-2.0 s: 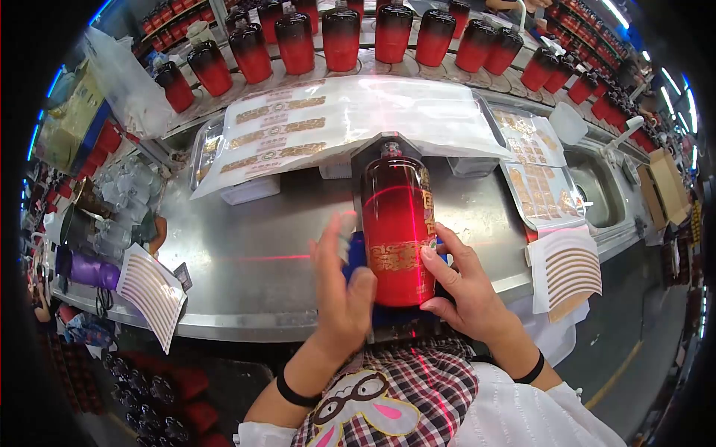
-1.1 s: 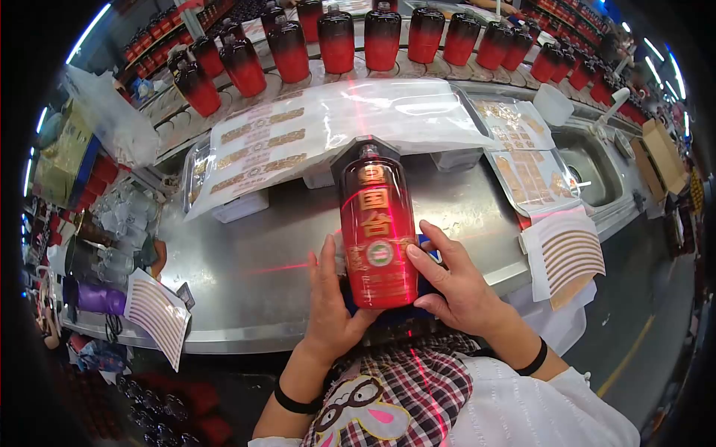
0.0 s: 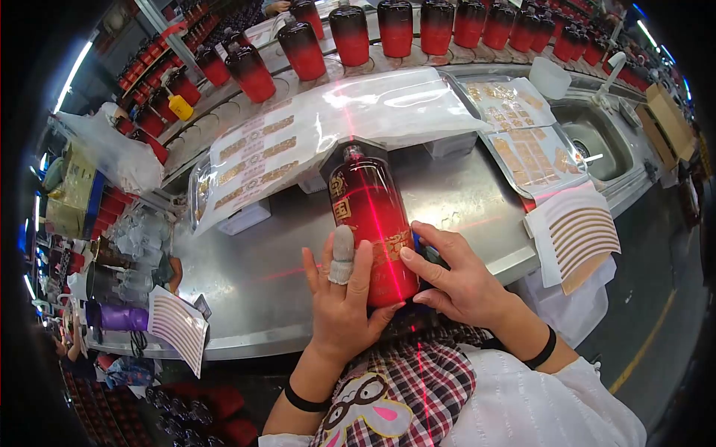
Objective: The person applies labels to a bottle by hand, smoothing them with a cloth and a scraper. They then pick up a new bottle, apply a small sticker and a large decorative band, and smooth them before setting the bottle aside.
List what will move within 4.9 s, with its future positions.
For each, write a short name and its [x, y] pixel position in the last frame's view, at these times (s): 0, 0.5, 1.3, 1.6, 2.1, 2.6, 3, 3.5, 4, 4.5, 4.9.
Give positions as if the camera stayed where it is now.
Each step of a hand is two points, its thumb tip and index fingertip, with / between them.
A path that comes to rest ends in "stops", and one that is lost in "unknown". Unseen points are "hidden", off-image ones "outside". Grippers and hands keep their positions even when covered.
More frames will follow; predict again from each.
green plastic scraper: hidden [443, 248] [439, 216] [418, 213] [435, 224] [451, 234] [450, 232] [447, 238] [438, 241] [441, 244] [444, 246]
gold decorative band decal: [388, 247] [378, 251] [396, 249] [370, 254] [364, 256] [397, 248] [398, 247] [392, 248] [388, 250] [364, 259] [382, 253]
left hand: [403, 302]/[363, 241] [394, 309]/[326, 243] [380, 248]/[384, 243] [343, 265]/[329, 227] [388, 299]/[346, 247] [396, 297]/[374, 252] [395, 296]/[377, 255] [392, 293]/[367, 246] [391, 295]/[371, 250] [345, 273]/[322, 228] [357, 252]/[331, 213]
right hand: [416, 294]/[405, 250] [439, 231]/[433, 219] [440, 253]/[428, 223] [395, 254]/[407, 246] [383, 267]/[399, 262] [424, 241]/[430, 242] [426, 241]/[431, 244] [409, 242]/[421, 247] [399, 244]/[411, 247] [378, 253]/[389, 256] [406, 248]/[416, 252]

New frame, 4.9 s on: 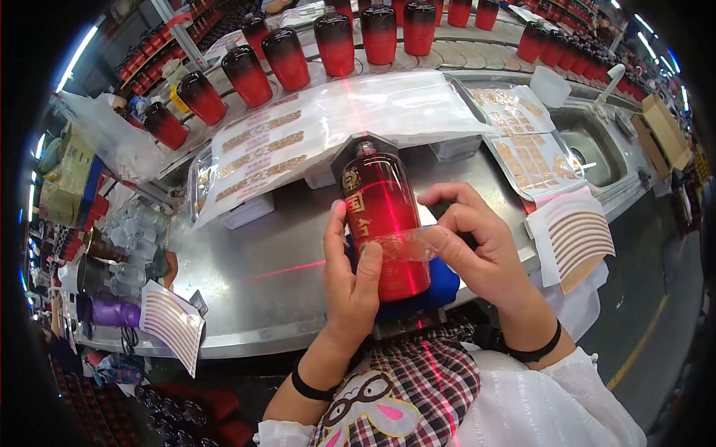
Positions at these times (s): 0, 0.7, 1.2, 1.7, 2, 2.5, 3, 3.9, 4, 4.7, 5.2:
left hand: [373, 244]/[344, 206] [395, 244]/[346, 201] [381, 242]/[346, 198] [367, 243]/[345, 202] [368, 244]/[345, 202] [388, 255]/[345, 201] [378, 255]/[344, 200] [376, 260]/[343, 202] [377, 259]/[343, 202] [372, 254]/[343, 202] [377, 250]/[346, 202]
right hand: [428, 240]/[435, 245] [437, 234]/[442, 240] [430, 236]/[435, 238] [428, 236]/[429, 238] [434, 235]/[435, 239] [435, 235]/[437, 239] [442, 243]/[448, 252] [445, 239]/[449, 243] [444, 239]/[449, 246] [443, 239]/[448, 243] [438, 234]/[442, 239]

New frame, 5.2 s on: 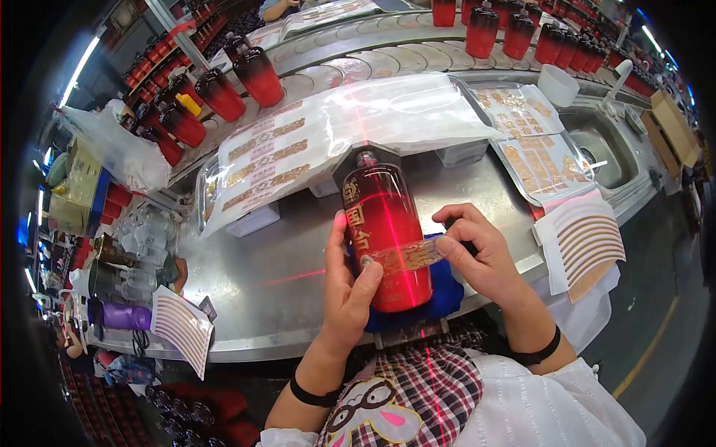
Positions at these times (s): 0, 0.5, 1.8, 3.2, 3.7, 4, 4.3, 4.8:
green plastic scraper: [467, 245] [454, 246] [440, 254] [442, 252] [454, 258] [445, 243] [434, 251] [451, 244]
gold decorative band decal: [407, 257] [401, 259] [401, 263] [396, 262] [398, 259] [394, 264] [388, 265] [392, 260]
left hand: [376, 263]/[346, 213] [420, 317]/[358, 249] [417, 312]/[358, 249] [419, 306]/[411, 264] [413, 304]/[364, 252] [418, 305]/[366, 247] [409, 306]/[357, 254] [405, 299]/[387, 254]
right hand: [438, 246]/[444, 250] [428, 248]/[434, 251] [446, 244]/[442, 219] [433, 244]/[430, 228] [438, 254]/[444, 237] [440, 238]/[438, 221] [432, 237]/[431, 224] [447, 230]/[445, 223]

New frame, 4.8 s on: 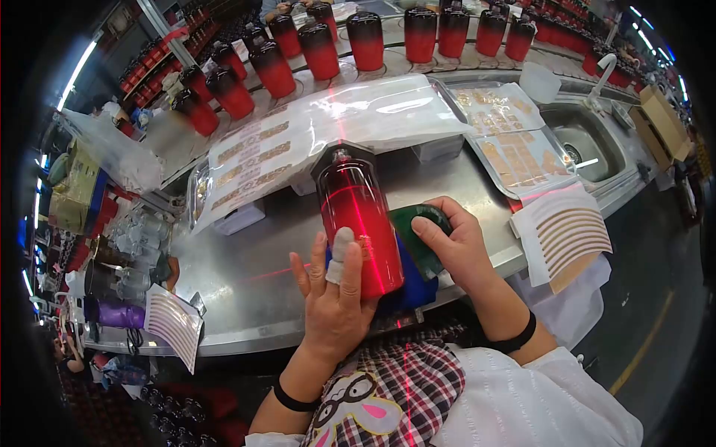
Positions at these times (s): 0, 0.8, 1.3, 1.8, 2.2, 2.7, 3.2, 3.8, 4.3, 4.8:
green plastic scraper: [420, 234] [386, 293] [372, 293] [374, 304] [365, 247] [367, 255] [356, 278] [389, 248] [403, 245] [407, 244]
left hand: [377, 287]/[355, 242] [376, 292]/[319, 240] [374, 289]/[313, 235] [374, 292]/[309, 237] [378, 291]/[309, 236] [376, 293]/[302, 236] [374, 292]/[306, 237] [376, 296]/[311, 243] [384, 298]/[357, 254] [365, 291]/[313, 245]
right hand: [415, 220]/[414, 214] [392, 304]/[375, 288] [392, 304]/[375, 288] [394, 308]/[379, 295] [382, 270]/[374, 254] [387, 283]/[370, 261] [383, 297]/[357, 278] [391, 265]/[380, 241] [396, 244]/[399, 232] [401, 237]/[408, 231]

